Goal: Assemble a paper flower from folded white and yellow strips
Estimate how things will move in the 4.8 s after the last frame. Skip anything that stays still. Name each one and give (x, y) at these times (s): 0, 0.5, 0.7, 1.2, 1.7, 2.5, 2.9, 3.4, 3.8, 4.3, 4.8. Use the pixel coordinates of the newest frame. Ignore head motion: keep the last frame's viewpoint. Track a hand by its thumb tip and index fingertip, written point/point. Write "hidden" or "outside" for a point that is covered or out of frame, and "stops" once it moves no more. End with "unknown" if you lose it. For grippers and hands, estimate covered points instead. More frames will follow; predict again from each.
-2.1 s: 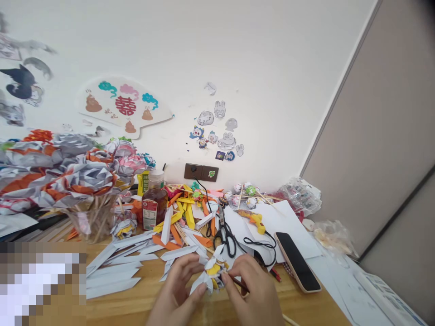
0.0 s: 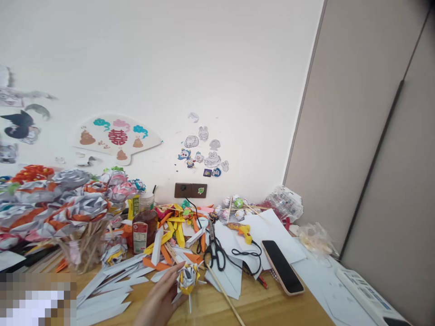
white and yellow paper flower: (187, 278) (188, 278) (188, 279) (188, 282) (193, 292) (191, 289) (192, 302) (196, 298) (194, 294) (187, 298) (195, 297)

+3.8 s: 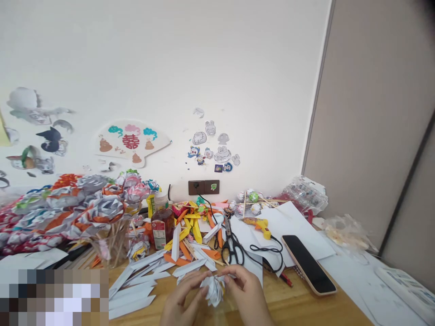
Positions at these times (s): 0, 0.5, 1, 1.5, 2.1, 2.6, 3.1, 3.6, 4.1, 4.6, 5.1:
white and yellow paper flower: (214, 290) (206, 293) (215, 293) (211, 290) (213, 310) (215, 314) (217, 325) (219, 325) outside (217, 290) (216, 289)
left hand: (209, 285)/(210, 276) (202, 281)/(202, 274) (205, 275)/(204, 272) (203, 283)/(204, 279) (211, 297)/(212, 298) (213, 295)/(209, 303) (221, 306)/(208, 308) (218, 308)/(211, 312) (217, 311)/(218, 320) (210, 305)/(213, 260) (213, 307)/(211, 260)
right hand: (224, 276)/(218, 277) (216, 296)/(208, 290) (224, 274)/(226, 280) (226, 285)/(220, 273) (219, 295)/(207, 290) (217, 300)/(219, 298) (219, 308)/(222, 302) (221, 307)/(223, 306) (219, 313)/(217, 312) (221, 274)/(223, 277) (224, 274)/(226, 279)

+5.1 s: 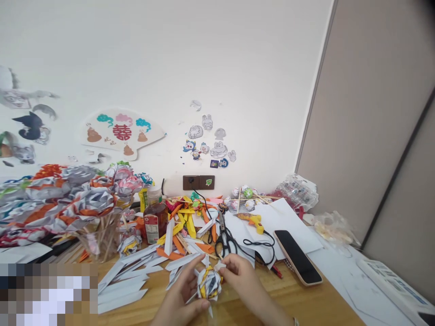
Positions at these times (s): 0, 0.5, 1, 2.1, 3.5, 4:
white and yellow paper flower: (209, 283) (209, 286) (212, 295) (201, 279) (206, 269) (210, 311)
left hand: (206, 299)/(204, 254) (202, 304)/(203, 254) (206, 315)/(206, 259) (203, 290)/(202, 263) (195, 275)/(199, 251) (210, 288)/(212, 288)
right hand: (217, 268)/(219, 273) (218, 272)/(216, 277) (217, 278)/(216, 281) (212, 274)/(206, 267) (221, 260)/(221, 265) (208, 281)/(214, 287)

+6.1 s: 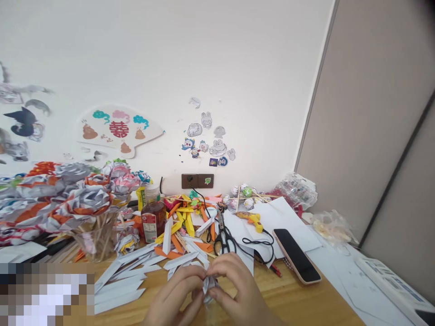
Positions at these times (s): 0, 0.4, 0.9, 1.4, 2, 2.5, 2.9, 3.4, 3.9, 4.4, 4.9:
white and yellow paper flower: (209, 288) (206, 312) outside (210, 287) (205, 296) (199, 285) (197, 282) (201, 287) (213, 289) (210, 296) (210, 298)
left hand: (201, 292)/(205, 297) (213, 289)/(201, 291) (210, 310)/(197, 312) (201, 323)/(211, 261) (198, 310)/(214, 265) (198, 292)/(205, 259) (199, 290)/(201, 260) (201, 301)/(207, 268) (204, 306)/(213, 274) (201, 285)/(210, 269) (206, 284)/(213, 276)
right hand: (209, 287)/(205, 280) (207, 294)/(215, 290) (206, 313)/(211, 305) (213, 264)/(221, 269) (216, 277)/(209, 284) (214, 275)/(201, 265) (219, 261)/(212, 269) (215, 268)/(212, 268) (215, 263)/(215, 262) (211, 278)/(211, 276) (214, 279)/(209, 278)

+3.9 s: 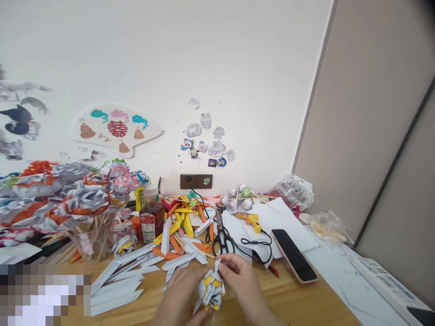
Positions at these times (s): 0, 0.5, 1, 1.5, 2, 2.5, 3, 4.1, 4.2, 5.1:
white and yellow paper flower: (212, 289) (209, 296) (209, 298) (204, 312) (204, 322) (204, 323) (209, 290) (204, 299) (203, 298) (203, 280)
left hand: (202, 306)/(212, 274) (200, 285)/(209, 269) (206, 284)/(212, 277) (210, 281)/(203, 288) (202, 307)/(200, 306) (200, 301)/(200, 305) (197, 315)/(213, 266) (211, 302)/(215, 272) (210, 304)/(214, 270) (209, 304)/(203, 260)
right hand: (214, 264)/(214, 263) (210, 278)/(210, 276) (213, 280)/(208, 278) (211, 289)/(211, 286) (206, 312)/(208, 301) (211, 310)/(206, 304) (212, 268)/(219, 271) (213, 283)/(205, 287) (214, 283)/(201, 285) (217, 266)/(215, 266)

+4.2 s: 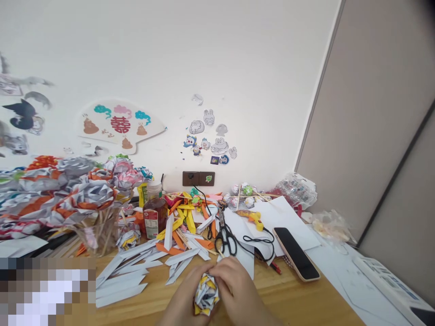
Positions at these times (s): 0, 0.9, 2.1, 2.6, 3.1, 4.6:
white and yellow paper flower: (206, 293) (206, 276) (211, 304) (211, 314) (212, 316) (202, 292)
left hand: (212, 298)/(216, 266) (212, 299)/(205, 256) (212, 280)/(211, 285) (212, 292)/(207, 301) (206, 300)/(210, 304) (206, 299)/(212, 264)
right hand: (216, 278)/(204, 280) (220, 262)/(218, 262) (211, 284)/(215, 278) (211, 298)/(214, 292) (215, 303)/(214, 300) (210, 289)/(200, 265)

